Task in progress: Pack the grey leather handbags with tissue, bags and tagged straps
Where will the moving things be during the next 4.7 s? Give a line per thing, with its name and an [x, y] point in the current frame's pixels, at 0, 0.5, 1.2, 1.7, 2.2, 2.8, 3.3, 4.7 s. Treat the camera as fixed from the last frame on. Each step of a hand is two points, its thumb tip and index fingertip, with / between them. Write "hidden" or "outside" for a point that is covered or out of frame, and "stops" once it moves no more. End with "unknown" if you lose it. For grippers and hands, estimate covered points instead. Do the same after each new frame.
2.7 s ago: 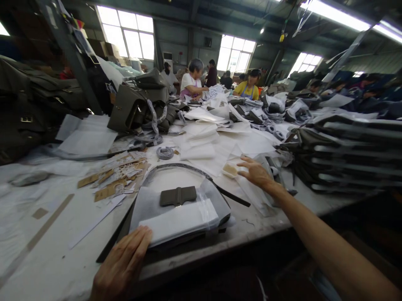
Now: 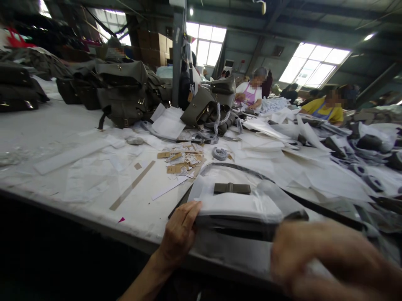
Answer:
grey handbag wrapped in foam sheet: [236, 203] [237, 200] [243, 200] [242, 210] [237, 214] [237, 214] [237, 214] [244, 213]
long strip of clear tape: hidden hidden [203, 212] [219, 263] [215, 269] [215, 269] [215, 269] [225, 237]
left hand: [189, 219]/[202, 205] [185, 217]/[192, 201] [195, 217]/[204, 203] [208, 227]/[222, 218] [211, 233]/[222, 222] [211, 234]/[223, 223] [210, 234]/[221, 226] [214, 238]/[223, 230]

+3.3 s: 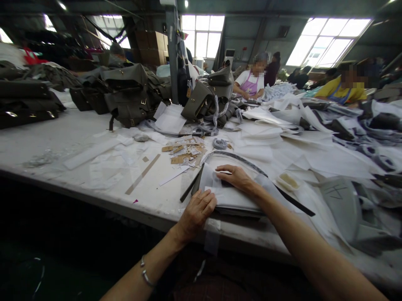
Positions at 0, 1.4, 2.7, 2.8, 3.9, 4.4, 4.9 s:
grey handbag wrapped in foam sheet: [231, 192] [237, 190] [240, 190] [242, 190] [236, 190] stops
long strip of clear tape: [212, 234] [219, 207] [218, 192] [217, 192] hidden hidden hidden
short piece of clear tape: hidden hidden hidden hidden hidden [376, 222] [306, 207]
left hand: [209, 208]/[218, 202] [212, 211]/[219, 205] [215, 193]/[213, 195] [216, 195]/[217, 198] [222, 210]/[227, 200] stops
right hand: [217, 177]/[215, 173] [228, 210]/[220, 212] [218, 191]/[218, 193] [218, 191]/[218, 192] outside [384, 212]/[389, 219] unknown

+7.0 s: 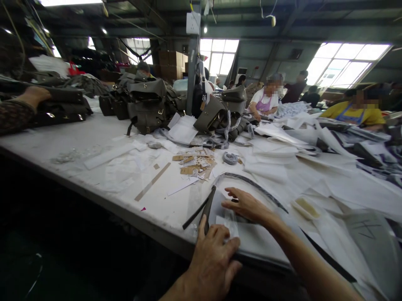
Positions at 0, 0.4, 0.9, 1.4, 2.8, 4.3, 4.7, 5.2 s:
grey handbag wrapped in foam sheet: [250, 232] [257, 230] [246, 221] stops
coiled strap in plastic wrap: [231, 158] [231, 158] [231, 158] [228, 159] [237, 186] stops
small cardboard strip: hidden hidden hidden hidden hidden hidden [211, 170] [216, 159]
left hand: [241, 265]/[241, 241] [234, 233]/[236, 224] [220, 183]/[221, 172] [215, 182]/[222, 172] [214, 182]/[222, 174] [206, 174]/[206, 171] [206, 174]/[207, 172] [214, 163]/[213, 170]
right hand: [223, 204]/[224, 190] [217, 207]/[217, 192] [233, 160]/[232, 162] [228, 155]/[228, 153] [237, 182]/[232, 176] [218, 170]/[218, 168] [214, 169]/[216, 169] [218, 156]/[218, 153]

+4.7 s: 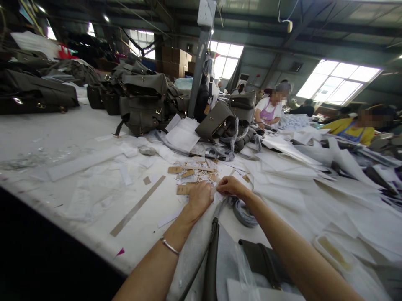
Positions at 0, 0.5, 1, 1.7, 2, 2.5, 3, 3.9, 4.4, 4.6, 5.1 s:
small cardboard strip: [215, 190] [226, 181] [258, 183] [254, 213] [248, 213] [252, 218] [239, 196] [234, 188] [239, 186] [243, 186] [241, 193]
left hand: [209, 195]/[210, 191] [222, 185]/[219, 193] [205, 181]/[205, 176] [239, 204]/[237, 197] [237, 204]/[237, 199] [236, 201]/[238, 198] [237, 191]/[235, 192] [241, 193]/[233, 199] [243, 195]/[238, 193] [243, 196]/[238, 194] [243, 202]/[238, 194]
right hand: [218, 188]/[220, 188] [231, 180]/[228, 173] [257, 179]/[256, 183] [257, 220]/[259, 218] [254, 219]/[253, 220] [252, 215]/[251, 218] [246, 201]/[242, 201] [238, 199]/[237, 200] [239, 196]/[243, 193] [243, 197]/[247, 195] [241, 197]/[243, 196]

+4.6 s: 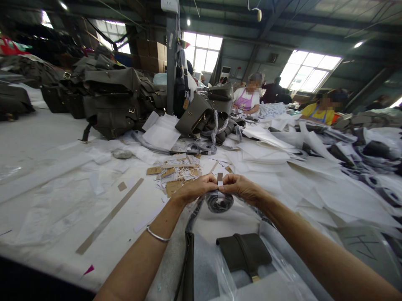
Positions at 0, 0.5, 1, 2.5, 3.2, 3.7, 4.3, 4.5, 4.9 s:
coiled strap in plastic wrap: [219, 200] [219, 199] [220, 202] [229, 204] [230, 204] [226, 205] [223, 206] stops
short piece of clear tape: hidden hidden hidden outside outside [309, 250] [220, 193] stops
small cardboard strip: [220, 179] [218, 186] [219, 193] hidden hidden hidden hidden hidden hidden
right hand: [219, 190]/[225, 187] [218, 190]/[221, 189] [223, 199]/[218, 194] outside outside unknown

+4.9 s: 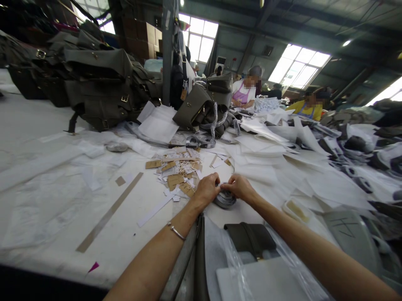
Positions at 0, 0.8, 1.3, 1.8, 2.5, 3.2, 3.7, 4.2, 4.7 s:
thin white paper strip: hidden hidden hidden hidden hidden [214, 164] [217, 175] [232, 182] [255, 231]
left hand: [220, 187]/[220, 185] [180, 158]/[183, 155] [177, 157]/[177, 160] [194, 165]/[195, 167] [178, 161]/[179, 158] [213, 171]/[211, 174] [218, 179]/[215, 180] [229, 180]/[235, 179] [204, 202]/[207, 204]
right hand: [221, 186]/[226, 186] [226, 187]/[225, 186] [227, 187]/[226, 188] [217, 183]/[214, 174] [193, 192]/[193, 190] [223, 167]/[223, 162] [219, 173]/[222, 179] [247, 154]/[242, 160] [217, 215]/[220, 217]

